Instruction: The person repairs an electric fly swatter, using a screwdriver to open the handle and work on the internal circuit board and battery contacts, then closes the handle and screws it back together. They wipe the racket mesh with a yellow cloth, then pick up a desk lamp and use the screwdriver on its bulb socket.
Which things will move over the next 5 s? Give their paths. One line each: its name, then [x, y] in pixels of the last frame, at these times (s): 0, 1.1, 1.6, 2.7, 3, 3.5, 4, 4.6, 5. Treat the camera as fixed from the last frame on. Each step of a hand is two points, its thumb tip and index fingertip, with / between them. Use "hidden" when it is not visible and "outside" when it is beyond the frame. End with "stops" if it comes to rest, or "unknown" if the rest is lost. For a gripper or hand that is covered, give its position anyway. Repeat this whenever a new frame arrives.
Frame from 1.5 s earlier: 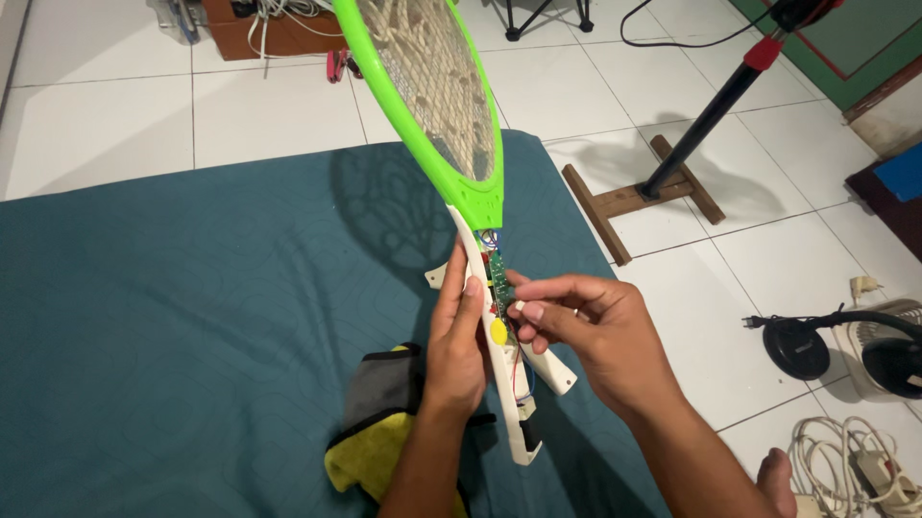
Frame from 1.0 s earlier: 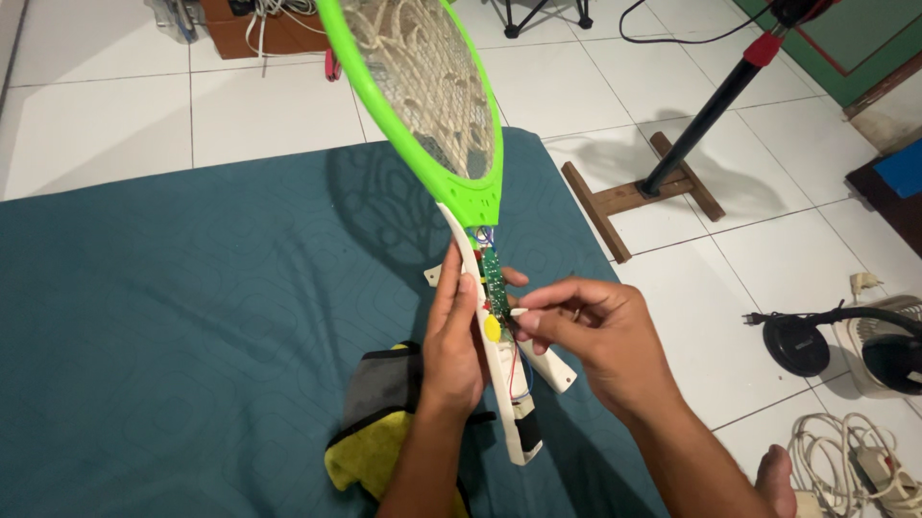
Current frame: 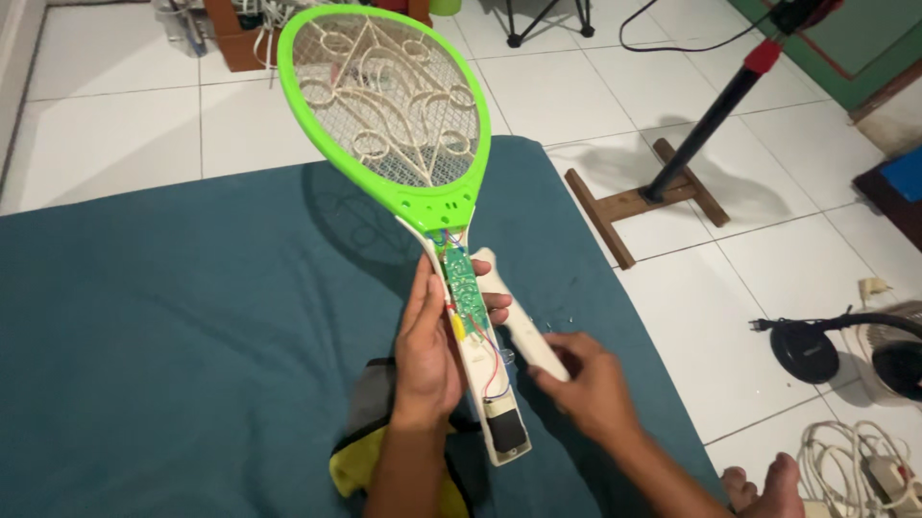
green electric fly swatter: [432, 209] [431, 192] [437, 179] [414, 204] [387, 226] [366, 233] [343, 239] [332, 264] [308, 244]
white plastic handle cover: [516, 319] [485, 303] [488, 287] [484, 302] [463, 331] [449, 335] [442, 333] [447, 337] [439, 336]
left hand: [429, 276]/[451, 238] [448, 278]/[448, 235] [457, 280]/[456, 236] [442, 288]/[430, 254] [403, 277]/[446, 261] [385, 281]/[428, 273] [418, 294]/[413, 276] [391, 278]/[416, 291] [394, 292]/[408, 289]
right hand: [532, 369]/[543, 337] [517, 393]/[523, 327] [512, 374]/[517, 311] [494, 396]/[505, 332] [484, 420]/[489, 348] [477, 435]/[484, 338] [485, 448]/[468, 400] [485, 399]/[500, 376] [470, 419]/[489, 373]

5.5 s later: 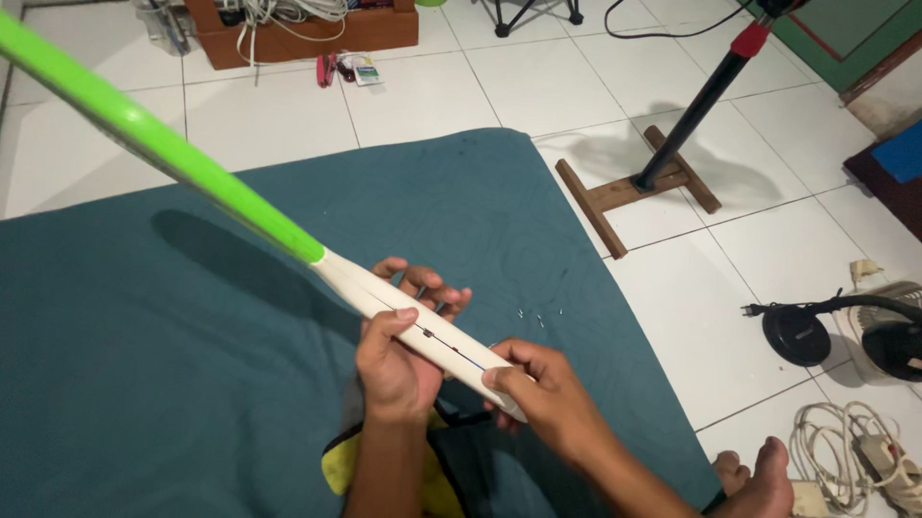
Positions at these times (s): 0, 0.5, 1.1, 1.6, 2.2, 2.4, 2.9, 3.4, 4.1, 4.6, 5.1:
green electric fly swatter: [305, 248] [312, 252] [317, 238] [318, 242] [333, 242] [333, 237] [319, 225] [348, 225] [361, 231] [375, 230] [392, 229]
white plastic handle cover: [429, 322] [428, 343] [429, 330] [430, 335] [427, 332] [427, 329] [400, 332] [414, 340] [425, 345] [434, 342] [447, 353]
yellow and clear screwdriver: [487, 352] [487, 352] [487, 352] [487, 352] [487, 352] [487, 352] [477, 359] [616, 366] [614, 357] [597, 380] [559, 400]
tiny metal screw: hidden hidden hidden hidden hidden hidden hidden [559, 315] [558, 312] [491, 351] [462, 379]
left hand: [409, 316]/[402, 264] [388, 287]/[401, 296] [407, 297]/[409, 265] [405, 295]/[403, 279] [388, 285]/[413, 275] [412, 275]/[414, 268] [394, 289]/[395, 281] [368, 274]/[407, 291] [377, 278]/[420, 295] [375, 279]/[429, 295] [394, 276]/[446, 301]
right hand: [491, 374]/[478, 371] [473, 392]/[478, 383] [480, 386]/[472, 392] [476, 380]/[458, 335] [475, 397]/[461, 365] [482, 383]/[469, 397] [503, 352]/[498, 330] [616, 383]/[614, 364] [606, 368]/[610, 354] [612, 397]/[595, 377] [582, 402]/[564, 394]

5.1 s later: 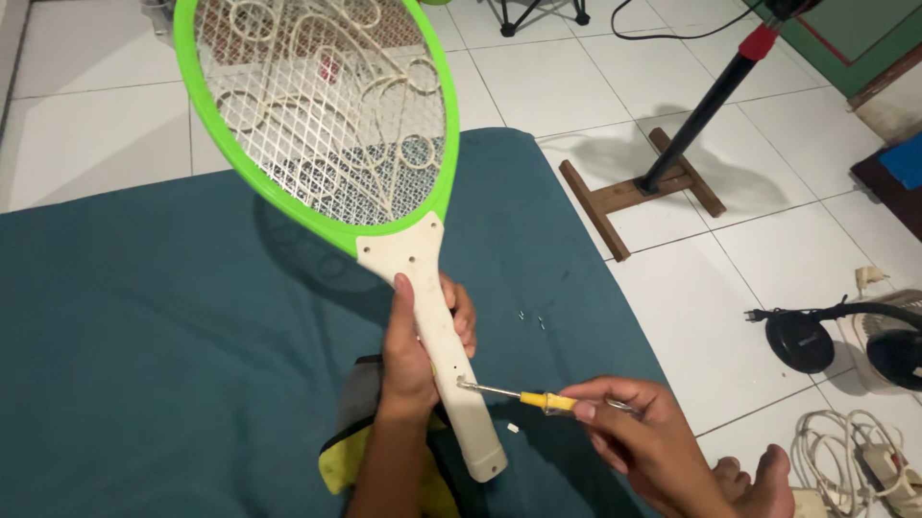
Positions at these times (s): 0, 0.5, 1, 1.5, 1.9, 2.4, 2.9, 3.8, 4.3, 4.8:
green electric fly swatter: [393, 227] [395, 227] [399, 227] [397, 226] [393, 226] [405, 225] [373, 235] [306, 245] [316, 243] [326, 239]
white plastic handle cover: [447, 354] [451, 355] [454, 354] [453, 353] [453, 353] [460, 347] [444, 334] [404, 328] [412, 328] [414, 330]
yellow and clear screwdriver: [559, 404] [557, 404] [557, 394] [556, 391] [556, 393] [566, 391] [539, 348] [497, 313] [509, 311] [510, 322]
tiny metal screw: [461, 380] [460, 385] [467, 375] [466, 371] [467, 370] [474, 368] [464, 355] [429, 341] [438, 343] [438, 347]
left hand: [394, 275]/[446, 302] [393, 275]/[448, 304] [395, 273]/[449, 303] [396, 272]/[450, 299] [394, 271]/[447, 298] [414, 273]/[455, 298] [399, 276]/[437, 295] [340, 278]/[387, 288] [353, 279]/[397, 289] [359, 277]/[402, 291]
right hand: [582, 405]/[564, 397] [584, 401]/[562, 399] [581, 393]/[560, 389] [581, 392]/[559, 385] [579, 393]/[560, 385] [578, 397]/[573, 384] [545, 341]/[566, 347] [515, 302]/[547, 318] [499, 296]/[519, 289] [535, 306]/[570, 320]

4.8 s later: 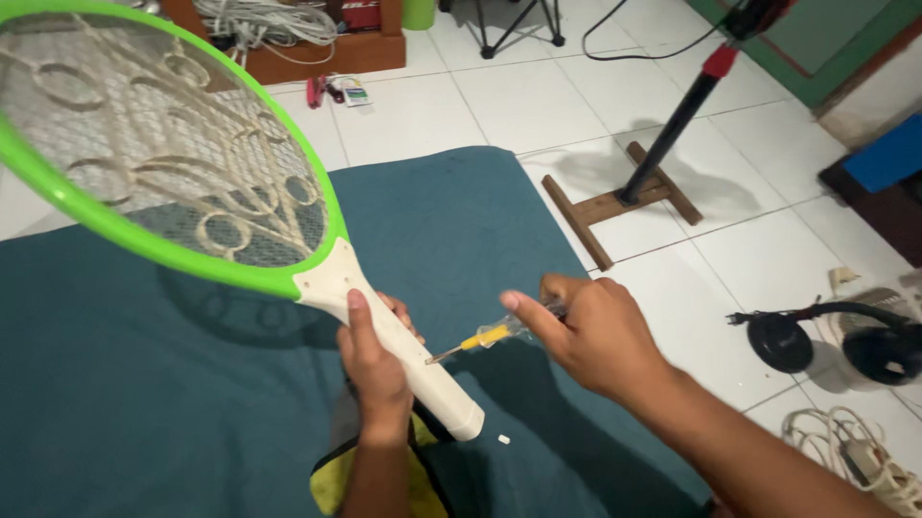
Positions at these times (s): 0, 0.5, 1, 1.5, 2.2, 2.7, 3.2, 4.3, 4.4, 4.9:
green electric fly swatter: [314, 259] [324, 257] [334, 253] [337, 254] [331, 252] [341, 252] [411, 246] [433, 246] [434, 246] [444, 248]
white plastic handle cover: [403, 345] [406, 345] [412, 347] [413, 350] [411, 350] [415, 350] [452, 365] [466, 369] [468, 369] [474, 368]
yellow and clear screwdriver: [496, 332] [496, 334] [500, 339] [503, 343] [590, 354] [603, 350] [571, 326] [556, 294] [558, 294] [568, 292]
tiny metal screw: [529, 333] [529, 333] [529, 333] [529, 333] [529, 333] [532, 337] [462, 320] [453, 282] [455, 284] [463, 281]
left hand: [348, 295]/[391, 307] [355, 294]/[394, 307] [365, 291]/[401, 308] [365, 292]/[403, 313] [356, 292]/[399, 308] [367, 291]/[405, 311] [397, 296]/[459, 307] [413, 295]/[479, 311] [416, 296]/[481, 312] [430, 297]/[485, 313]
right hand: [521, 317]/[556, 329] [515, 326]/[547, 338] [506, 327]/[526, 326] [526, 337]/[539, 341] [615, 358]/[610, 357] [634, 349]/[625, 348] [626, 319]/[601, 318] [607, 292]/[587, 289] [610, 292]/[589, 290] [619, 290]/[602, 286]

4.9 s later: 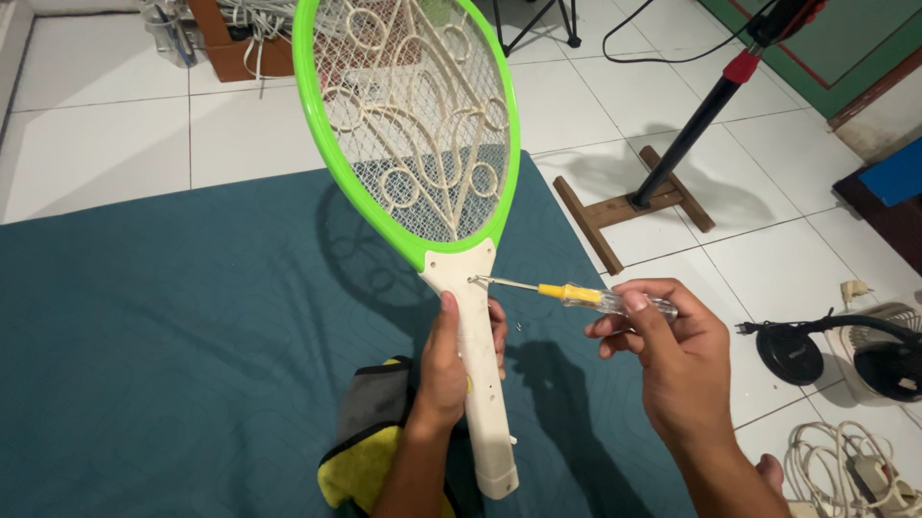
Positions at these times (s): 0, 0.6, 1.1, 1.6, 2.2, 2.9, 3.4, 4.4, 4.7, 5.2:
green electric fly swatter: [457, 246] [457, 246] [459, 247] [420, 244] [410, 242] [408, 238] [407, 241] [413, 248] [427, 244] [451, 239]
white plastic handle cover: [483, 368] [482, 368] [474, 364] [455, 358] [450, 353] [449, 350] [445, 352] [450, 356] [454, 363] [469, 369]
yellow and clear screwdriver: [581, 295] [576, 299] [562, 288] [517, 256] [503, 250] [501, 252] [503, 264] [510, 260] [500, 274] [531, 265]
tiny metal screw: [477, 281] [475, 283] [476, 282] [441, 274] [431, 271] [429, 268] [429, 272] [438, 277] hidden hidden
left hand: [441, 295]/[495, 314] [440, 292]/[495, 314] [457, 294]/[488, 322] [422, 290]/[458, 312] [411, 288]/[452, 310] [410, 286]/[449, 307] [410, 289]/[449, 309] [421, 294]/[452, 320] [422, 291]/[465, 313] [436, 286]/[482, 316]
right hand: [633, 295]/[615, 291] [629, 301]/[613, 294] [594, 293]/[594, 292] [546, 240]/[560, 250] [521, 234]/[546, 236] [533, 246]/[566, 246] [526, 262]/[557, 236] [537, 250]/[574, 279] [518, 291]/[521, 266] [543, 288]/[561, 267]

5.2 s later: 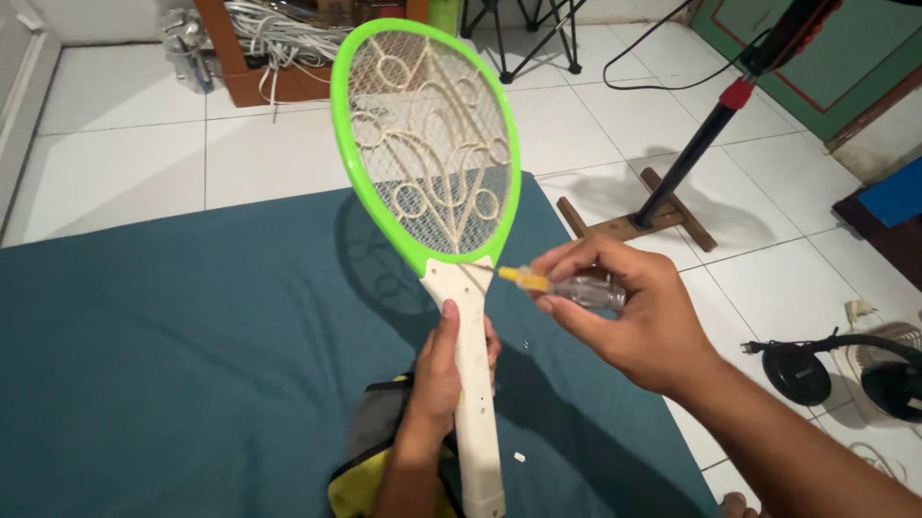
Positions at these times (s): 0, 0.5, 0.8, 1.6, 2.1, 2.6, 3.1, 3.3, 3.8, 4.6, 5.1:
green electric fly swatter: [458, 258] [456, 263] [444, 268] [396, 273] [354, 255] [387, 258] [407, 260] [374, 268] [357, 270] [341, 264] [310, 277]
white plastic handle cover: [475, 386] [472, 383] [469, 375] [443, 382] [403, 368] [431, 376] [447, 375] [428, 363] [424, 357] [413, 357] [397, 352]
yellow and clear screwdriver: [536, 282] [532, 303] [550, 302] [579, 384] [543, 480] [569, 444] [587, 442] [585, 450] [588, 437] [545, 429] [509, 402]
left hand: [443, 303]/[488, 333] [448, 309]/[484, 336] [452, 316]/[472, 337] [432, 333]/[452, 318] [372, 295]/[396, 286] [417, 305]/[427, 289] [406, 295]/[442, 291] [375, 292]/[412, 284] [364, 291]/[398, 284] [358, 288]/[376, 279] [331, 295]/[346, 290]
right hand: [548, 305]/[566, 284] [541, 314]/[541, 292] [564, 282]/[569, 316] [600, 387]/[589, 387] [558, 481]/[546, 472] [590, 449]/[579, 437] [612, 442]/[600, 431] [609, 449]/[596, 439] [612, 437]/[600, 428] [576, 447]/[566, 399] [509, 411]/[511, 355]

